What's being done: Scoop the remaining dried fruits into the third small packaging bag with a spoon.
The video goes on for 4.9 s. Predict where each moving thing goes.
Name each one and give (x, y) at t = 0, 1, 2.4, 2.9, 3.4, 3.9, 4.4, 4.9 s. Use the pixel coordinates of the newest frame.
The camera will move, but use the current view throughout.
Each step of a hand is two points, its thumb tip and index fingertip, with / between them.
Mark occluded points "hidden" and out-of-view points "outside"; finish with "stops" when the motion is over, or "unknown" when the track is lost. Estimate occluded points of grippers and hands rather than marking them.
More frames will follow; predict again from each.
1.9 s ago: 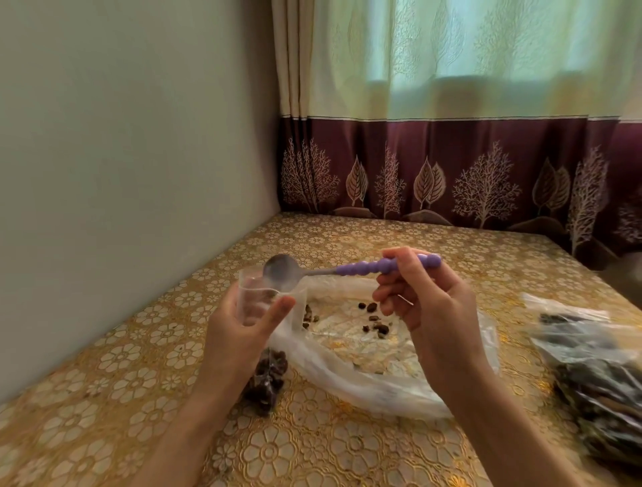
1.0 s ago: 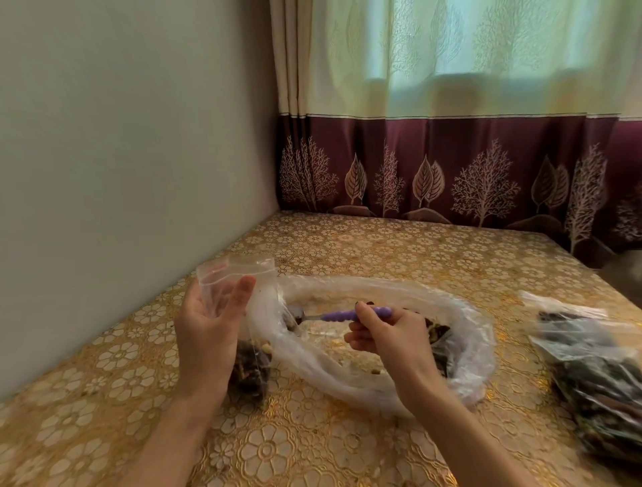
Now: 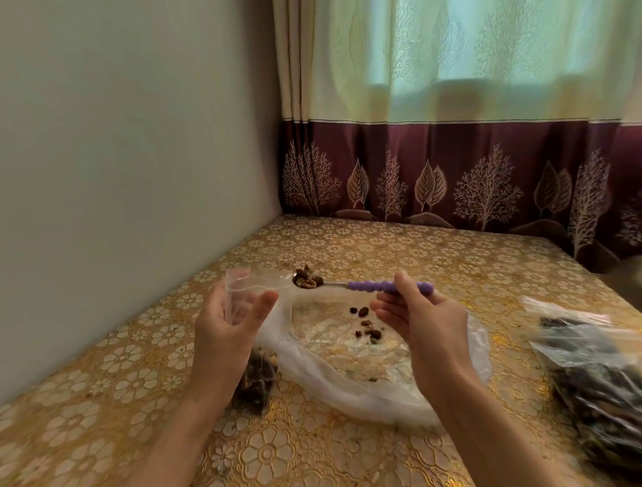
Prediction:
metal spoon with purple handle: (361, 286) (370, 266) (483, 338) (481, 339) (465, 306) (366, 284) (427, 281) (478, 325)
small clear zip bag partly filled with dried fruit: (258, 339) (259, 342) (283, 373) (287, 365) (284, 362) stops
left hand: (274, 298)/(252, 267) (279, 298)/(254, 266) (312, 332)/(319, 315) (308, 330)/(312, 306) (304, 330)/(301, 289) (303, 325)/(299, 301) (299, 330)/(296, 290) (301, 327)/(297, 288)
right hand: (397, 270)/(376, 292) (422, 243)/(399, 263) (493, 305)/(490, 332) (516, 326)/(494, 336) (519, 292)/(496, 305) (411, 259)/(393, 272) (479, 262)/(456, 277) (501, 297)/(488, 318)

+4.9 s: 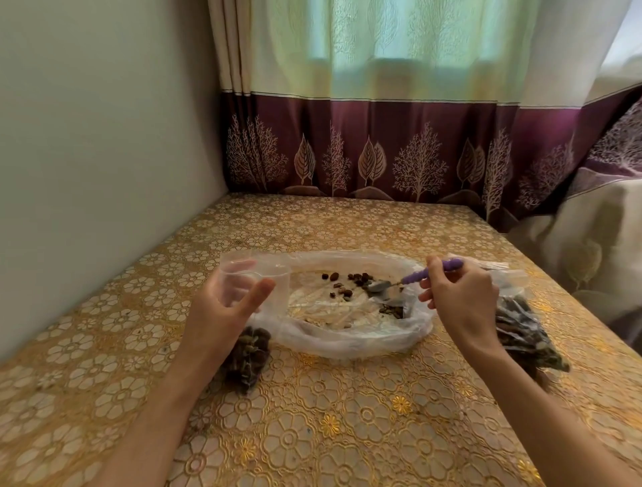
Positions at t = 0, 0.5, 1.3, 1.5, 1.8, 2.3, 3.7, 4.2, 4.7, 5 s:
metal spoon with purple handle: (414, 276) (365, 274) (351, 238) (334, 238) (331, 242) (439, 308) (417, 305) (408, 294) (345, 248) (350, 251)
small clear zip bag partly filled with dried fruit: (252, 321) (252, 321) (249, 321) (248, 323) (250, 322) (262, 331) (270, 342) (260, 327) stops
left hand: (270, 286)/(259, 258) (272, 284)/(260, 258) (268, 285)/(258, 257) (267, 287)/(256, 261) (266, 287)/(257, 261) (290, 302)/(279, 269) (296, 306)/(298, 300) (280, 292)/(270, 266) stops
right hand: (431, 251)/(422, 270) (382, 262)/(366, 273) (392, 214)/(373, 233) (371, 218)/(357, 232) (370, 226)/(355, 226) (471, 280)/(452, 303) (434, 300)/(429, 295) (432, 285)/(417, 290) (377, 241)/(365, 239) (383, 248)/(371, 244)

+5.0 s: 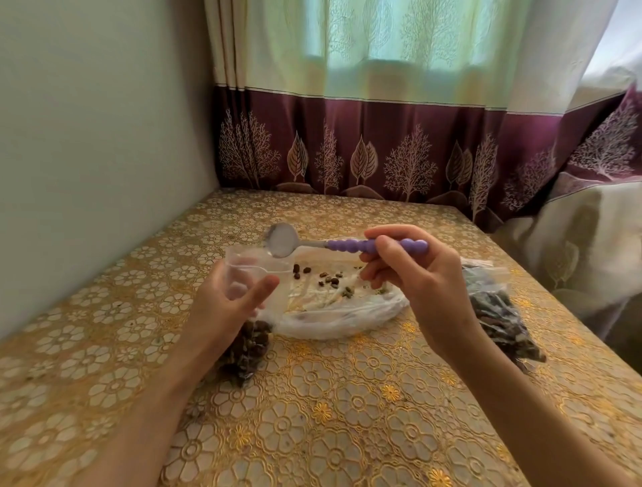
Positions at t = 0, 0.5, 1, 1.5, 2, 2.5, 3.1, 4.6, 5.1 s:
metal spoon with purple handle: (345, 245) (414, 299) (438, 313) (430, 313) (426, 309) (403, 303) (399, 300) (351, 248) (408, 266)
small clear zip bag partly filled with dried fruit: (252, 315) (262, 328) (265, 334) (270, 332) (269, 335) (268, 335) (267, 333) (258, 320) (260, 323)
left hand: (275, 285)/(261, 257) (305, 313)/(288, 294) (308, 326)/(292, 302) (308, 326)/(293, 300) (307, 326)/(296, 307) (308, 326)/(295, 304) (307, 320)/(295, 305) (285, 296)/(271, 269) (295, 302)/(279, 277)
right hand: (376, 242)/(365, 238) (439, 271)/(421, 297) (466, 281)/(453, 307) (465, 283)/(446, 308) (444, 282)/(432, 303) (424, 278)/(413, 296) (426, 287)/(414, 295) (391, 234)/(376, 238) (426, 249)/(410, 263)

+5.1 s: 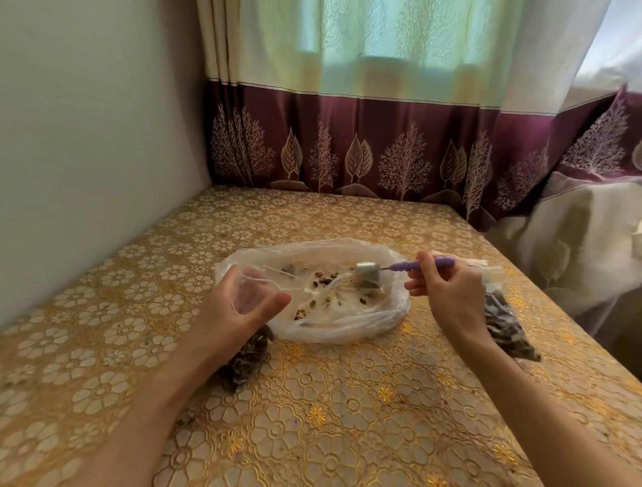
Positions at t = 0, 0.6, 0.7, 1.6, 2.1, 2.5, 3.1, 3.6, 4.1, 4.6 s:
metal spoon with purple handle: (404, 266) (419, 279) (419, 278) (400, 277) (352, 243) (338, 245) (373, 292) (348, 314) (359, 289) (342, 237)
left hand: (289, 303)/(273, 277) (294, 299)/(274, 285) (295, 299)/(276, 288) (285, 296)/(266, 270) (279, 292)/(267, 271) (280, 289)/(267, 271) stops
right hand: (422, 248)/(406, 263) (441, 257)/(422, 276) (438, 257)/(421, 272) (425, 270)/(415, 273) (394, 231)/(374, 234) (380, 244)/(362, 235) (394, 279)/(384, 285) (369, 295)/(357, 312) (386, 271)/(373, 288) (382, 217)/(364, 234)

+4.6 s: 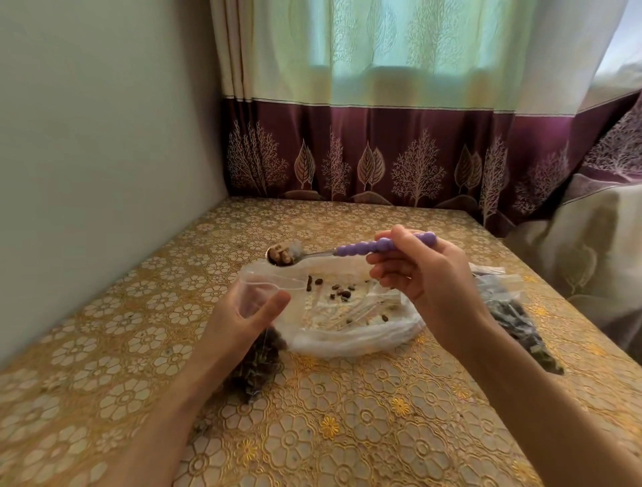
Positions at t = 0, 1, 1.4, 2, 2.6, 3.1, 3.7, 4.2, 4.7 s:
metal spoon with purple handle: (351, 249) (399, 281) (371, 274) (325, 274) (327, 232) (319, 235) (385, 262) (354, 272) (322, 267)
small clear zip bag partly filled with dried fruit: (266, 331) (265, 331) (259, 327) (257, 324) (255, 321) stops
left hand: (287, 299)/(281, 284) (283, 298)/(274, 277) (276, 290)/(267, 274) (272, 287)/(264, 272) (270, 284)/(258, 271) (267, 285)/(256, 273) (264, 284)/(254, 270) (260, 281)/(249, 268) (258, 279)/(245, 267)
right hand: (391, 228)/(373, 245) (419, 256)/(406, 276) (391, 256)/(374, 273) (340, 272)/(324, 279) (360, 214)/(346, 229) (353, 212)/(339, 224) (407, 231)/(391, 255) (379, 245)/(361, 266) (339, 244)/(328, 264)

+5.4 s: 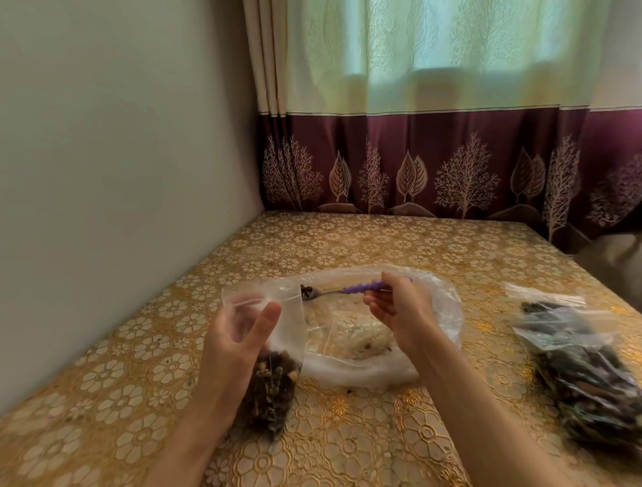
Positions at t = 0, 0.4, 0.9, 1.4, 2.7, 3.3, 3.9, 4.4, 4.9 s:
metal spoon with purple handle: (352, 289) (345, 247) (332, 247) (349, 299) (332, 315) (339, 256) (330, 249) (338, 290) (340, 292)
small clear zip bag partly filled with dried fruit: (268, 356) (267, 356) (263, 357) (227, 344) (236, 345) (245, 344) (239, 345) stops
left hand: (274, 314)/(267, 293) (276, 316)/(269, 295) (271, 315)/(263, 296) (221, 293)/(213, 295) (241, 300)/(235, 290) (265, 308)/(247, 291) (251, 304)/(241, 295) (247, 298)/(239, 293) (249, 298)/(240, 292)
right hand: (379, 281)/(366, 288) (384, 216)/(372, 237) (375, 213)/(357, 231) (370, 266)/(360, 287) (362, 307)/(349, 310) (372, 243)/(359, 253) (362, 233)/(348, 246) (357, 278)/(345, 280) (365, 274)/(353, 284)

